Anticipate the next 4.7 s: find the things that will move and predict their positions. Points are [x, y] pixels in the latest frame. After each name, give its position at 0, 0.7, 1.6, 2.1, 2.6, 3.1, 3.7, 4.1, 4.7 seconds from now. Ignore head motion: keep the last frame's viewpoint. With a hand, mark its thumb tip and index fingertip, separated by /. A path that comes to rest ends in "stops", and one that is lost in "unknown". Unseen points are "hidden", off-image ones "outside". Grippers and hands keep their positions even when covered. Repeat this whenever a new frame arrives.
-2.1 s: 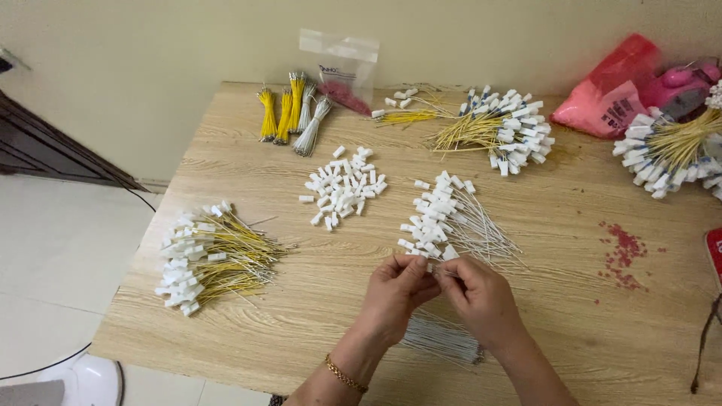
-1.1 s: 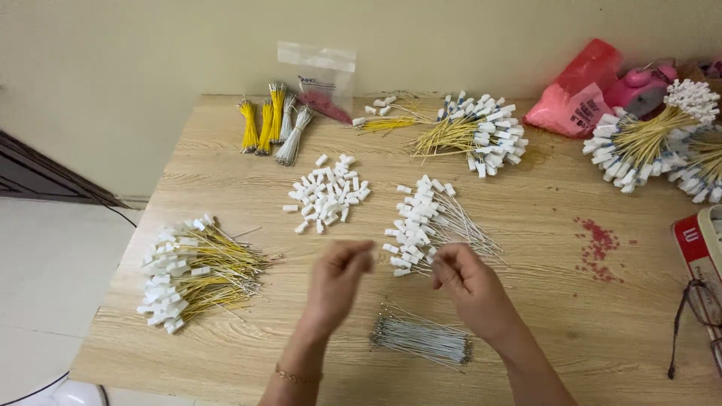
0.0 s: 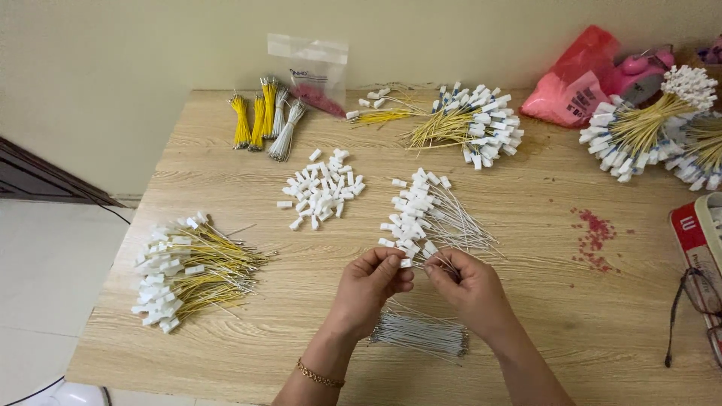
white plastic connector: [296, 223] [296, 223] [296, 223] [327, 234] [364, 247] [407, 261] stops
few thin white wires: [438, 264] [443, 265] [434, 269] [424, 260] [434, 256] [433, 270] [433, 270] [433, 268] [426, 264]
left hand: [394, 257]/[403, 259] [394, 259]/[403, 253] [399, 263]/[399, 259] [324, 230]/[314, 215] [336, 237]/[341, 232] [405, 268]/[408, 267] [395, 261]/[403, 258] [401, 265]/[407, 262] [399, 255]/[403, 250]
right hand: [430, 271]/[428, 268] [434, 269]/[431, 267] [424, 274]/[424, 270] [427, 259]/[421, 253] [430, 263]/[429, 261] [422, 274]/[421, 268] [425, 275]/[424, 272] [424, 272]/[423, 270] [419, 266]/[417, 267]

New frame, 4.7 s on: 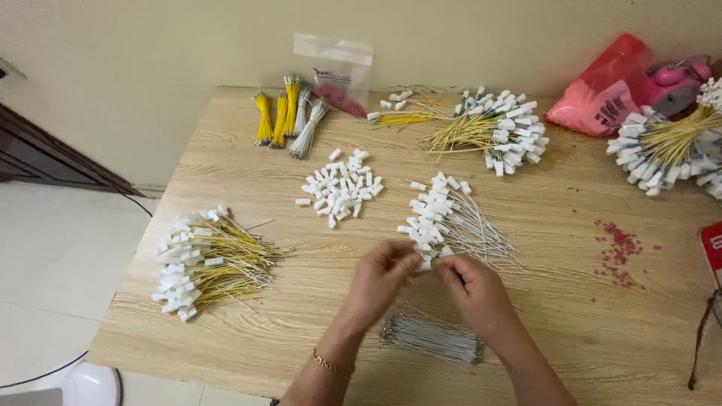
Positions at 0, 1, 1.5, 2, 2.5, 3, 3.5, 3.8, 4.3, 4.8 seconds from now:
white plastic connector: [332, 221] [416, 261] [420, 266] [425, 269] [427, 268] [418, 263] stops
white plastic connector: hidden [344, 214] [344, 214] [344, 214] [344, 214] [358, 227] [374, 241] [384, 250] [398, 269] [393, 277]
small bunch of white wires: hidden hidden hidden hidden hidden hidden [412, 315] [429, 286] [436, 296] [437, 304]
left hand: [417, 256]/[421, 251] [404, 260]/[415, 254] [408, 262]/[417, 257] [412, 265]/[421, 263] [417, 262]/[425, 261] [369, 208]/[361, 199] [360, 218]/[358, 202] [382, 256]/[387, 247] [399, 272]/[403, 265] [394, 284]/[397, 271]
right hand: [437, 269]/[435, 269] [440, 276]/[438, 269] [443, 279]/[444, 273] [442, 276]/[442, 271] [438, 278]/[440, 272] [422, 284]/[428, 271] [412, 314]/[425, 314] [433, 284]/[437, 286] [432, 306]/[436, 300] [431, 309]/[426, 301]

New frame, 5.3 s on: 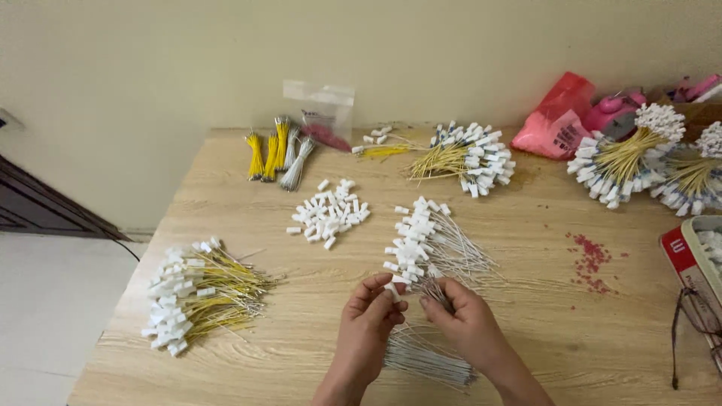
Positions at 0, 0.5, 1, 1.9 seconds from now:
white plastic connector: [391, 290] [401, 280] [404, 277] [405, 273]
small bunch of white wires: [434, 291] [442, 285] [441, 285] [428, 276]
left hand: [387, 290]/[389, 278] [402, 281]/[403, 272] [397, 280]/[398, 267] [398, 276]/[399, 265]
right hand: [426, 300]/[422, 294] [430, 294]/[428, 289] [427, 294]/[427, 292] [419, 283]/[421, 276]

